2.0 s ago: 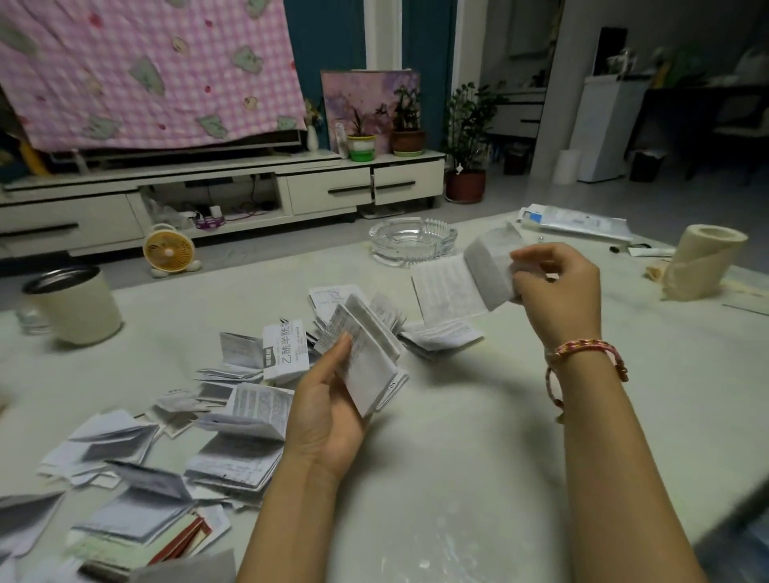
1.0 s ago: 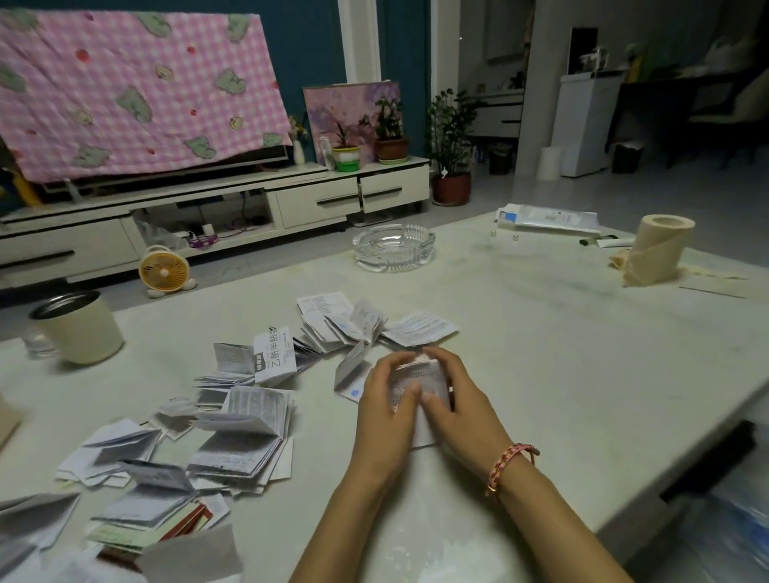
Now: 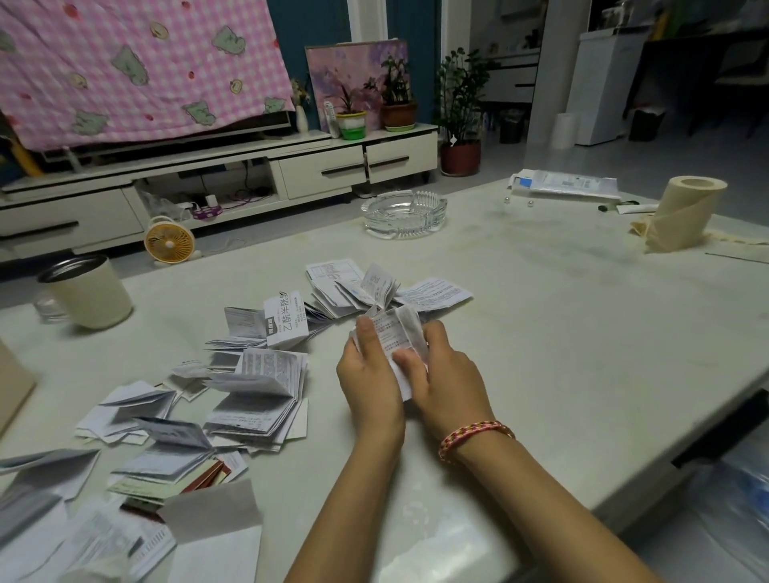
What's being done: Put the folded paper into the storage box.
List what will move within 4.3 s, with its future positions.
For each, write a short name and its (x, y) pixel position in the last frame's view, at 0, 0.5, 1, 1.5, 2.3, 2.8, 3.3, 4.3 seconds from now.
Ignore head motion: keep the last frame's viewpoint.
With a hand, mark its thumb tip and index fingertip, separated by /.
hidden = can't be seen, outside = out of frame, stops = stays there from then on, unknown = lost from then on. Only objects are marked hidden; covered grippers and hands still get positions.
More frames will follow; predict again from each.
stack of folded paper leaflets: (396, 343) (382, 338) (402, 334) (413, 334) (434, 345) (432, 345) (430, 352) (424, 338)
wide white printed leaflet: (433, 295) (433, 295) (429, 296) (471, 299) (466, 322) (457, 330) (472, 336) hidden
left hand: (359, 315)/(384, 324) (338, 306)/(364, 319) (361, 296)/(389, 308) (382, 296)/(408, 298) (398, 304)/(428, 317) (392, 303)/(407, 312) (392, 301)/(424, 320) (394, 307)/(427, 330)
right hand: (394, 343)/(410, 336) (416, 333)/(403, 307) (458, 307)/(446, 298) (493, 302)/(494, 306) (439, 348)/(453, 309) (470, 312)/(456, 329) (474, 306)/(484, 314) (411, 333)/(411, 337)

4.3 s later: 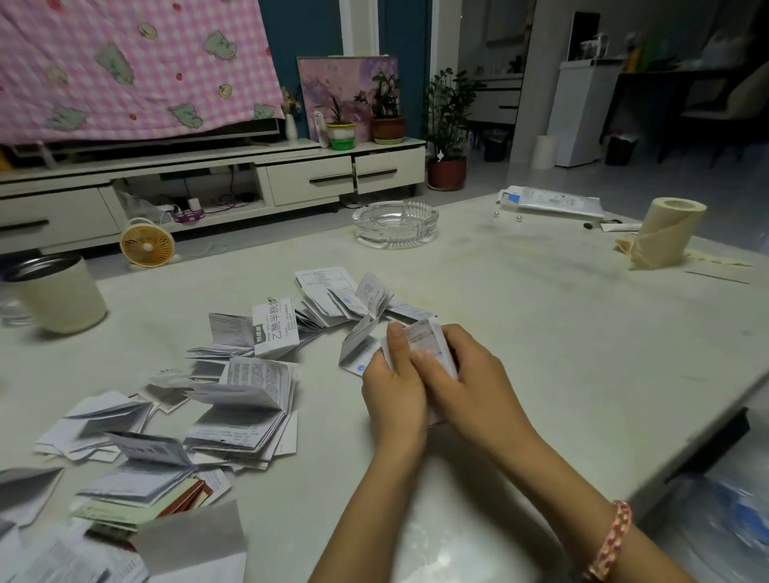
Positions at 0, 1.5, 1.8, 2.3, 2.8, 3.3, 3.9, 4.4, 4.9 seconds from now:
stack of folded paper leaflets: (423, 349) (449, 347) (439, 347) (355, 314) (320, 317) (400, 350) (395, 354) (379, 354) (375, 349)
folded leaflet with blue logo: (359, 349) (359, 349) (359, 349) (382, 338) (401, 330) (433, 347) (411, 355) hidden hidden
small flat folded leaflet: (407, 314) (407, 314) (407, 314) (407, 314) (407, 314) (407, 314) (407, 314) (407, 314) (420, 302)
left hand: (393, 316)/(424, 340) (440, 335)/(461, 336) (426, 340)/(436, 331) (365, 305)/(372, 297) (316, 304)/(329, 298) (393, 328)/(394, 324) (385, 333)/(398, 325) (365, 340)/(367, 330) (369, 332)/(368, 320)
right hand: (410, 343)/(410, 347) (459, 335)/(464, 316) (456, 332)/(452, 339) (429, 333)/(417, 308) (409, 312)/(399, 310) (441, 309)/(405, 316) (414, 332)/(420, 335) (425, 310)/(424, 295) (427, 307)/(433, 319)

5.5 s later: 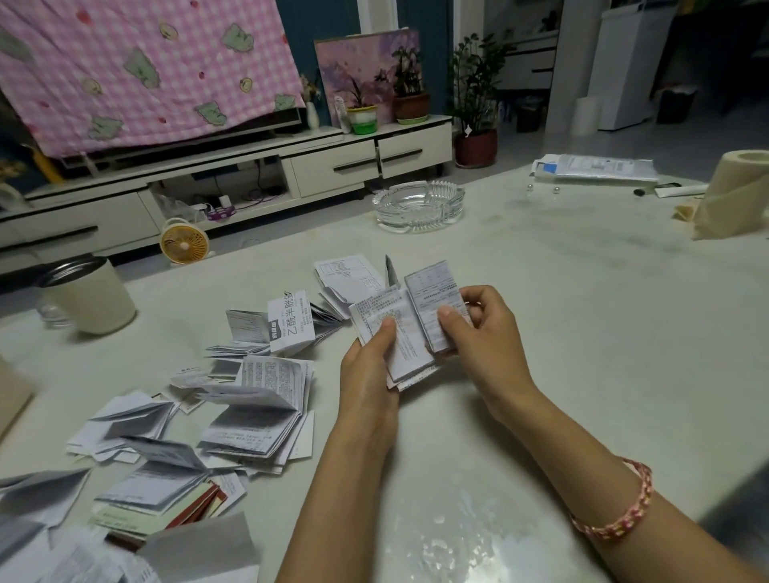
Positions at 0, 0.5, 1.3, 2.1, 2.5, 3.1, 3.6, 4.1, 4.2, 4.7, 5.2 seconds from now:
stack of folded paper leaflets: (396, 337) (401, 349) (411, 359) (407, 354) (415, 331) (405, 335) (466, 385) (466, 412) (462, 408) (459, 407) (455, 439)
small flat folded leaflet: (436, 304) (442, 323) (468, 317) hidden hidden hidden hidden hidden hidden hidden hidden
left hand: (396, 320)/(402, 308) (396, 331)/(385, 303) (411, 337)/(399, 331) (401, 331)/(380, 312) (414, 324)/(397, 298) (417, 329)/(384, 300) (456, 388)/(460, 370) (392, 363)/(428, 398) (398, 364)/(429, 401) (397, 369)/(414, 401) (379, 374)/(403, 443)
right hand: (440, 307)/(445, 300) (435, 326)/(433, 316) (449, 317)/(443, 311) (420, 334)/(430, 342) (416, 342)/(433, 289) (405, 350)/(415, 289) (474, 378)/(467, 349) (458, 402)/(468, 367) (453, 407)/(473, 344) (436, 380)/(464, 382) (474, 367)/(483, 422)

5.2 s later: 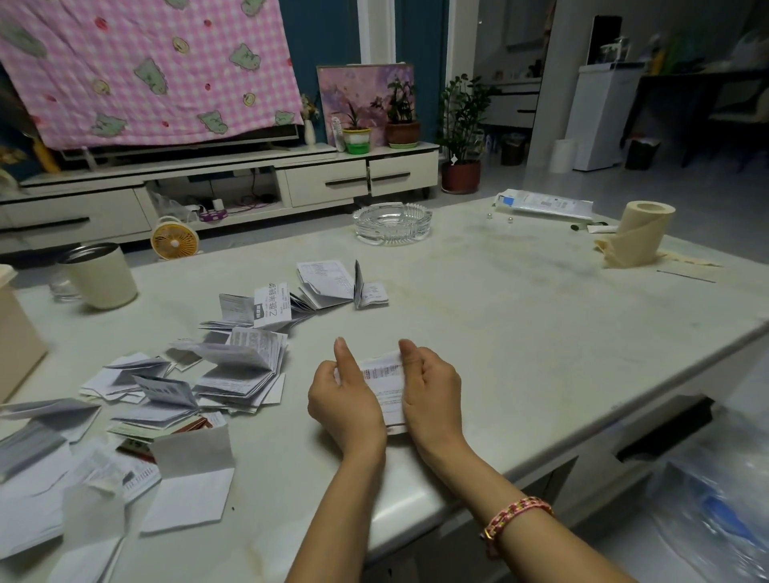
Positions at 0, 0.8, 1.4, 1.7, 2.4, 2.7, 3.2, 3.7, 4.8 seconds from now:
stack of folded paper leaflets: (383, 387) (393, 384) (346, 317) (328, 325) (350, 318) (354, 324) (355, 326) (349, 327) (368, 331)
small half-open folded leaflet: (367, 290) (367, 290) (367, 290) (357, 276) (384, 298) (389, 307) (401, 309) (393, 316) hidden
left hand: (334, 340)/(346, 387) (384, 351)/(383, 370) (338, 309)/(347, 303) (316, 311)/(310, 305) (346, 300)/(357, 290) (351, 307)/(361, 298) (354, 311)/(356, 304) (348, 310)/(353, 303) (369, 312)/(382, 305)
right hand: (403, 339)/(402, 373) (403, 338)/(412, 359) (381, 288)/(374, 307) (344, 276)/(344, 275) (376, 321)/(377, 315) (382, 316)/(383, 303) (396, 303)/(398, 305) (394, 311)/(394, 318) (384, 309)/(371, 313)

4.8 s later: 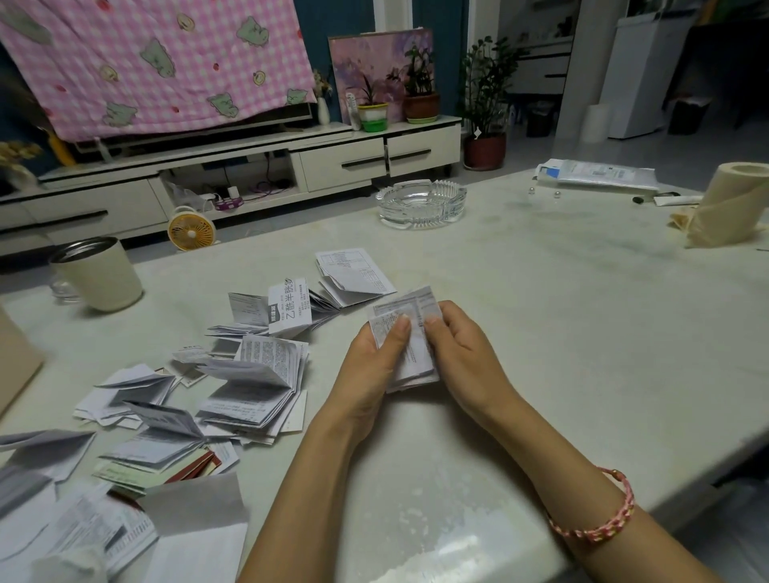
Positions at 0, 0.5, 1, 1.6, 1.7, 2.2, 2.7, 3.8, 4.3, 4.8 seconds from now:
stack of folded paper leaflets: (407, 338) (404, 337) (410, 334) (410, 322) (421, 329) (429, 334) (420, 358) (393, 351) (391, 357) (451, 290)
left hand: (409, 316)/(423, 304) (405, 312)/(410, 306) (414, 333)/(404, 316) (409, 328)/(383, 304) (416, 334)/(391, 303) (423, 342)/(402, 320) (401, 293)/(391, 301) (346, 307)/(372, 359) (331, 298)/(355, 342) (354, 292)/(348, 280)
right hand: (426, 311)/(410, 315) (412, 327)/(416, 303) (409, 347)/(417, 329) (426, 331)/(435, 316) (439, 328)/(434, 309) (432, 347)/(447, 289) (429, 370)/(413, 320) (414, 306)/(416, 336) (389, 366)/(393, 346) (455, 289)/(466, 288)

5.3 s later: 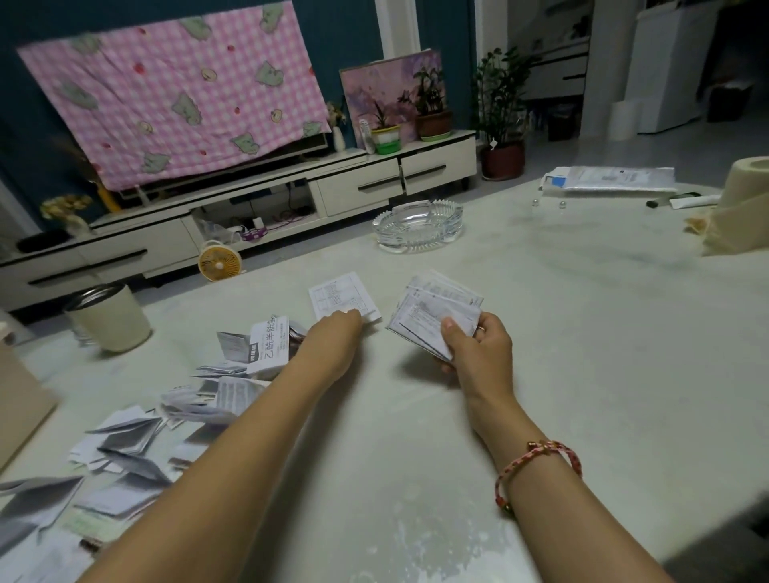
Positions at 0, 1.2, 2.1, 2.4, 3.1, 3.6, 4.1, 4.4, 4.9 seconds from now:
stack of folded paper leaflets: (434, 313) (399, 353) (272, 327) (206, 304) (247, 318) (277, 321) (293, 324) (291, 324) (299, 325)
folded leaflet with bold Chinese title: (268, 344) (268, 344) (277, 341) (280, 340) (368, 259) (330, 285) (337, 279) (333, 284) (338, 290)
left hand: (345, 320)/(348, 323) (405, 359)/(399, 334) (276, 321)/(277, 316) (213, 297)/(205, 296) (253, 309)/(244, 299) (294, 310)/(296, 290) (307, 314)/(313, 292) (302, 315)/(301, 297) (304, 311)/(309, 288)
right hand: (443, 318)/(453, 314) (403, 354)/(415, 325) (282, 338)/(290, 321) (282, 339)/(274, 351) (360, 281)/(366, 260) (323, 287)/(330, 293) (336, 276)/(342, 276) (325, 279)/(328, 279) (320, 279)/(321, 280)

